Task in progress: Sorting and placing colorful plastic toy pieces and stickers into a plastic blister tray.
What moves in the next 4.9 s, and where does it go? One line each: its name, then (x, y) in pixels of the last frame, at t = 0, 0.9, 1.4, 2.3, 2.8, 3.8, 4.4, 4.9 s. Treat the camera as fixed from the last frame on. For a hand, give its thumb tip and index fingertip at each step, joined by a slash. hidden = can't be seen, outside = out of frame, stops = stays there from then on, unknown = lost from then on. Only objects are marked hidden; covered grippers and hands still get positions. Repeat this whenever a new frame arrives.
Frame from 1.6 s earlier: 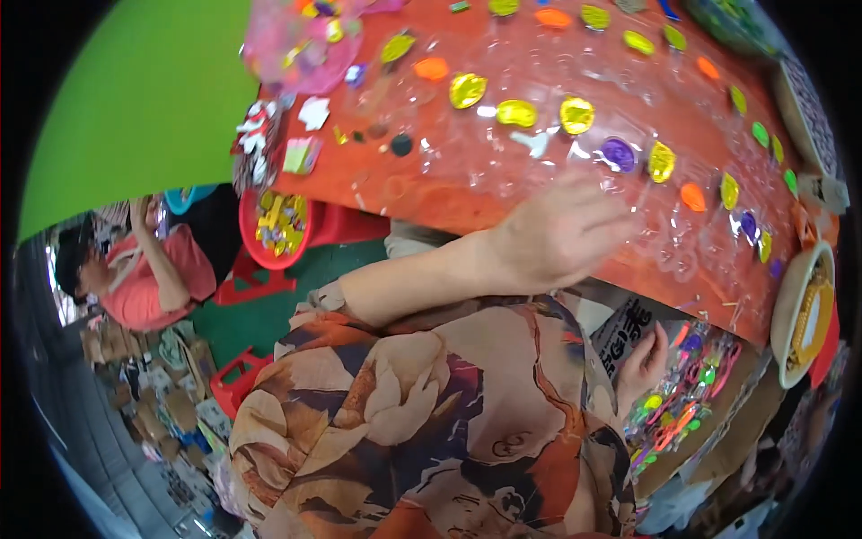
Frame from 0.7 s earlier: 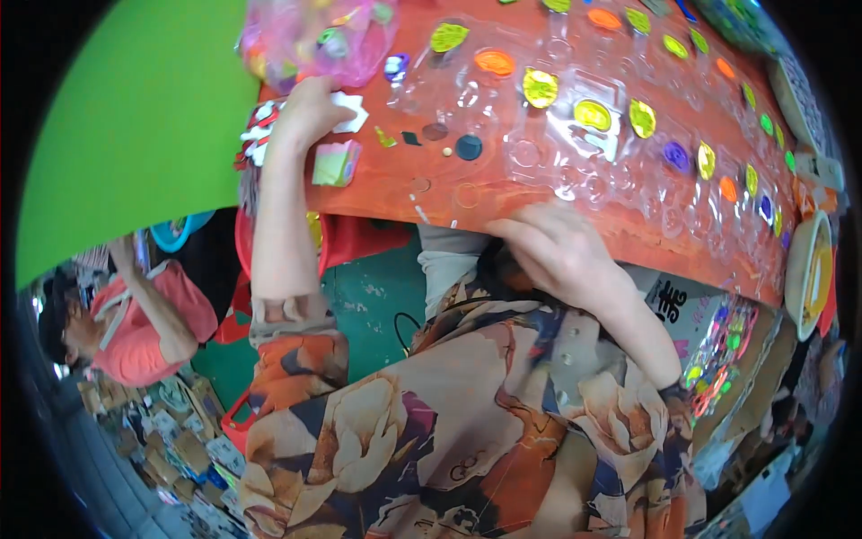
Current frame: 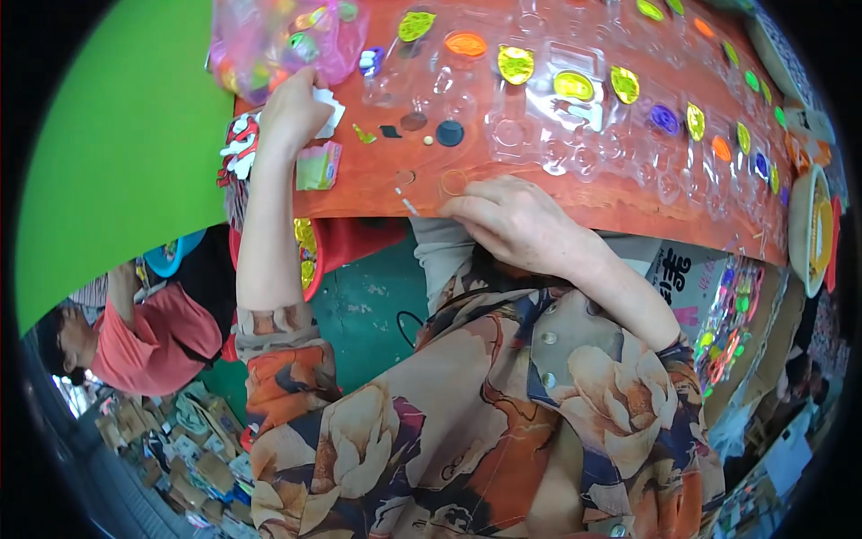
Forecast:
stack of pink and green label cards with white backs: (326, 113) (266, 150) (265, 192) (505, 60) (530, 61) (535, 62) (580, 47) (609, 36)
left hand: (319, 107)/(315, 91) (260, 142)/(260, 125) (260, 218)/(243, 199) (483, 106)/(473, 65) (486, 82)/(489, 75) (539, 118)/(516, 52) (546, 63)/(548, 32) (570, 38)/(571, 29)
right hand: (467, 225)/(452, 212) (329, 135)/(326, 124) (331, 109)/(319, 107) (520, 105)/(528, 66) (543, 102)/(550, 80) (543, 128)/(558, 104) (571, 101)/(583, 80) (607, 80)/(609, 72)

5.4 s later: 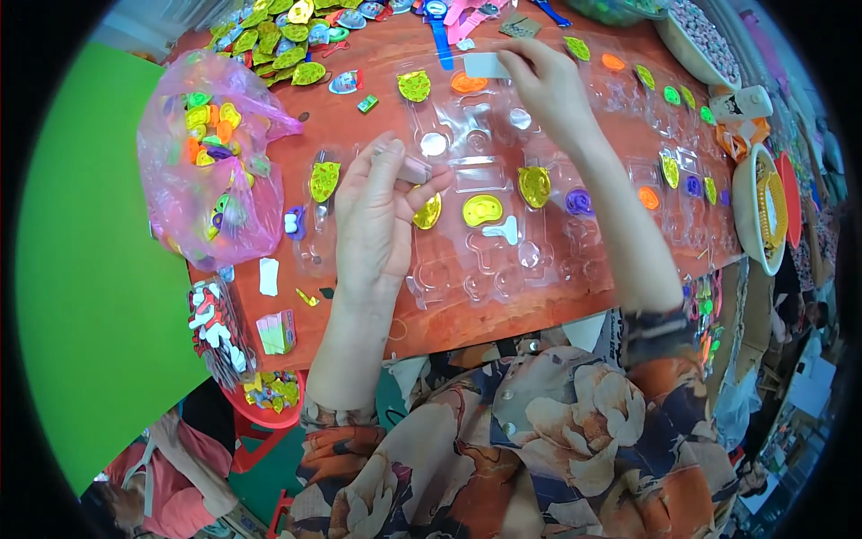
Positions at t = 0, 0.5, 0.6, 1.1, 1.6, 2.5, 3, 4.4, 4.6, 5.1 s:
stack of pink and green label cards with white backs: (409, 170) (436, 131) (437, 130) (455, 108) (494, 105) (522, 108) (538, 95) (561, 81) (580, 91) (613, 114)
white-backed label card: (486, 65) (448, 68) (450, 69) (455, 64) stops
white-backed label card: hidden hidden hidden hidden (528, 104) (538, 52) stops
left hand: (393, 144)/(399, 137) (428, 104)/(436, 107) (429, 104)/(436, 106) (443, 91)/(448, 77) (485, 87)/(496, 76) (533, 89)/(519, 86) (532, 76)/(538, 76) (561, 72)/(557, 61) (581, 83)/(575, 72) (615, 99)/(613, 98)
right hand: (504, 57)/(502, 49) (461, 57)/(463, 49) (460, 58)/(463, 50) (482, 121)/(475, 103) (551, 116)/(550, 103) (553, 44)/(550, 43) (557, 105)/(552, 93) (583, 110)/(583, 96) (599, 120)/(605, 109) (685, 94)/(679, 87)

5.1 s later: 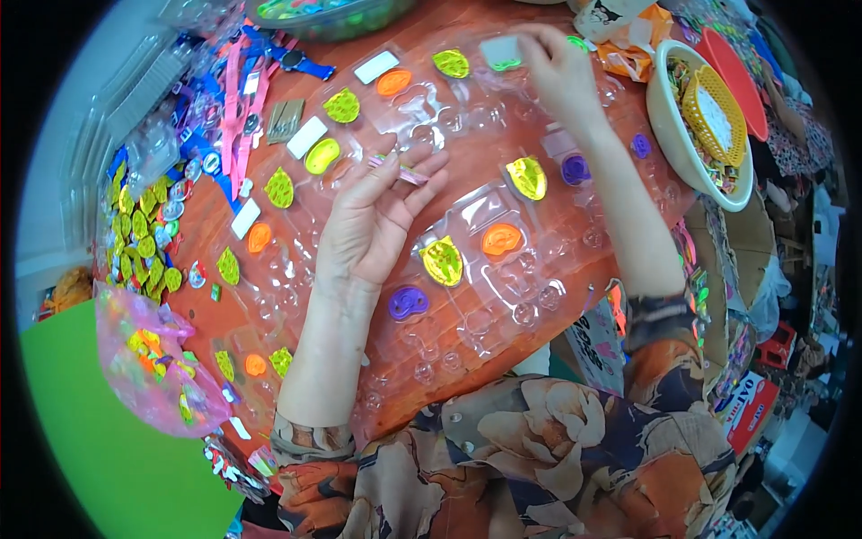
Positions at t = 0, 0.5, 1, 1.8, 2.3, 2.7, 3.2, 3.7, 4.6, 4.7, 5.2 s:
stack of pink and green label cards with white backs: (401, 171) (413, 171) (412, 171) (417, 171) (430, 154) (450, 159) (438, 189) (438, 186) (517, 211) (531, 212) (588, 163)
white-backed label card: (501, 51) (481, 39) (473, 48) stops
white-backed label card: hidden hidden hidden hidden hidden (476, 146) (554, 24) stops
white-backed label card: hidden hidden hidden hidden hidden hidden hidden hidden (532, 202) (552, 194) (616, 150)
left hand: (387, 158)/(400, 142) (415, 157)/(411, 141) (411, 156)/(412, 142) (419, 156)/(415, 140) (418, 138)/(424, 130) (433, 143)/(446, 127) (434, 170)/(442, 155) (432, 167)/(440, 154) (505, 178)/(512, 176) (528, 181)/(528, 179) (609, 152)/(589, 133)
right hand: (513, 49)/(504, 43) (496, 24)/(497, 21) (488, 38)/(490, 37) (498, 56)/(479, 44) (455, 170)/(443, 155) (507, 151)/(499, 138) (569, 19)/(562, 9) (557, 31)/(549, 27) (552, 209)/(547, 207) (571, 193)/(560, 188) (638, 162)/(631, 148)

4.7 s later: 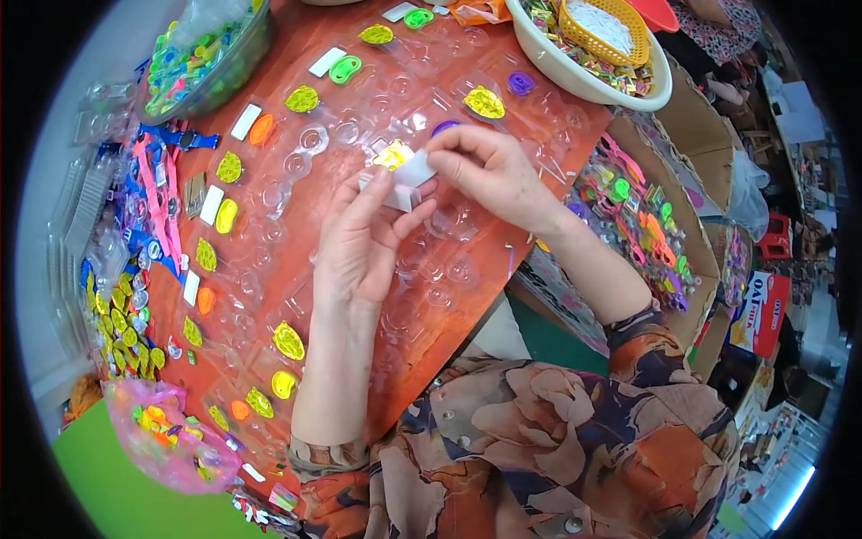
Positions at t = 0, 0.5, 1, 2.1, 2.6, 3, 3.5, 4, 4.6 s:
stack of pink and green label cards with white backs: (399, 195) (461, 122) (482, 82) (407, 181) (386, 227) (388, 254) (367, 262) (347, 310) (357, 300)
white-backed label card: (415, 170) (487, 97) (507, 57) (499, 61) stops
white-backed label card: hidden hidden hidden (403, 159) (467, 95) (424, 115) stops
white-backed label card: hidden hidden hidden hidden hidden hidden hidden (393, 225) (366, 203)
left hand: (379, 168)/(388, 166) (476, 102)/(453, 93) (495, 64)/(478, 58) (392, 173)/(391, 141) (383, 212)/(364, 185) (381, 227)/(376, 208) (365, 247)/(352, 213) (335, 297)/(332, 264) (348, 284)/(343, 254)
right hand: (433, 160)/(424, 161) (515, 99)/(505, 88) (520, 86)/(513, 69) (445, 171)/(430, 149) (490, 96)/(484, 80) (443, 89)/(435, 84) (405, 250)/(389, 240) (411, 225)/(400, 213) (383, 203)/(378, 192)

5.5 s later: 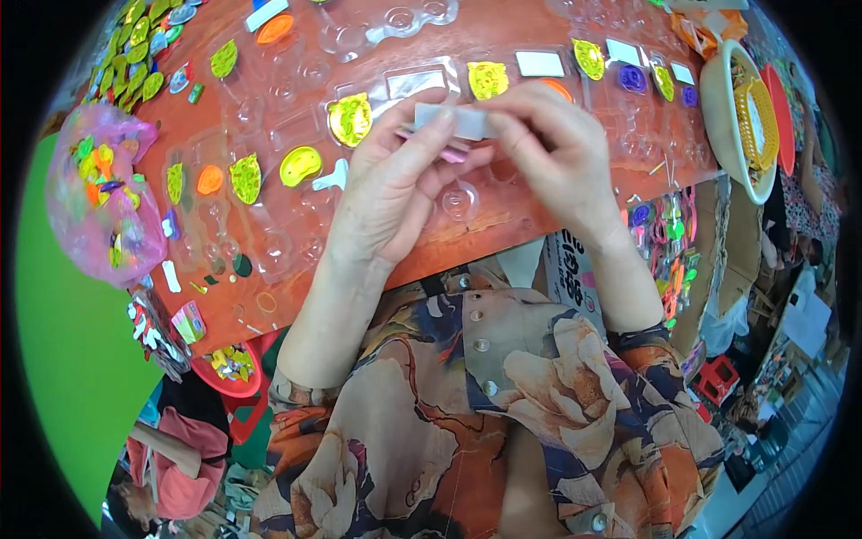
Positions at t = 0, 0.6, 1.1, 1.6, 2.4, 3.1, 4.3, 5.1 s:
stack of pink and green label cards with white backs: (442, 148) (389, 174) (390, 171) (381, 162) (271, 255) (193, 220) hidden (220, 320)
white-backed label card: (451, 121) (421, 85) (417, 78) (428, 78) stops
white-backed label card: hidden (426, 108) (425, 111) (431, 111) (289, 133) hidden (299, 131) (299, 131)
white-backed label card: hidden hidden hidden hidden hidden (196, 184) (208, 149) (208, 149)
left hand: (441, 112)/(448, 92) (407, 150)/(404, 123) (410, 151)/(408, 123) (409, 149)/(406, 121) (259, 234)/(275, 206) (177, 214)/(190, 197) (183, 251)/(189, 241) (257, 330)/(234, 326)
right hand: (503, 111)/(493, 93) (454, 76)/(449, 65) (442, 65)/(440, 58) (463, 104)/(461, 82) (314, 107)/(317, 97) (201, 172)/(220, 155) (223, 277)/(195, 264) (240, 315)/(222, 299)

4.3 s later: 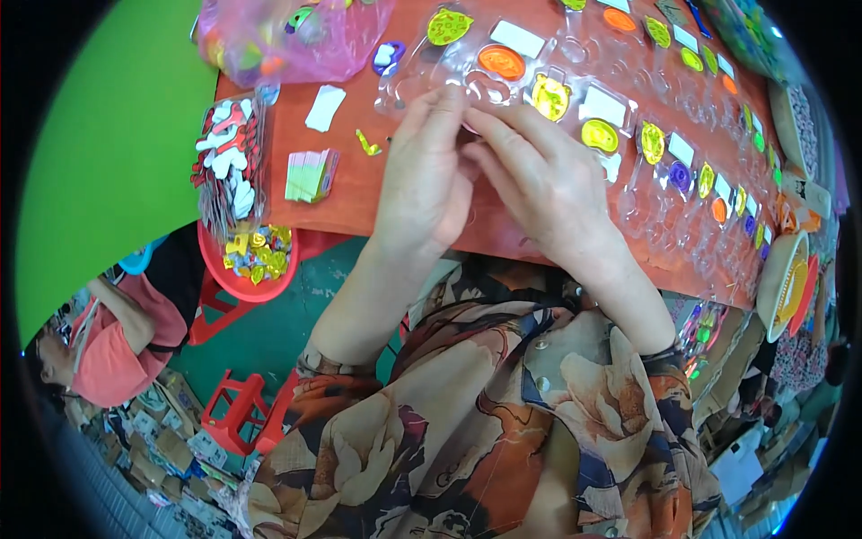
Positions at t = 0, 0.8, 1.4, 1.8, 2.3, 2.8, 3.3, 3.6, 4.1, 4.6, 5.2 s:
yellow plastic basket of white pieces: (792, 290) (792, 290) (792, 290) (792, 290) (788, 286) (806, 286) (777, 152) (761, 137) (761, 135) (753, 131) (711, 95)
left hand: (443, 91)/(462, 90) (390, 236)/(370, 214) (489, 164)/(498, 153) (782, 283)/(788, 276) (787, 270)/(785, 260) (818, 255)/(817, 253) (765, 121)/(757, 117) (744, 116)/(735, 105) (746, 125)/(732, 108) (738, 119)/(721, 99) (697, 85)/(678, 60)
right hand: (489, 157)/(480, 119) (384, 207)/(377, 176) (657, 240)/(662, 216) (757, 326)/(760, 320) (780, 296)/(784, 288) (815, 282)/(818, 277) (796, 185)/(796, 179) (789, 169)/(789, 165) (753, 147)/(752, 146) (753, 147)/(754, 141) (784, 176)/(783, 165)

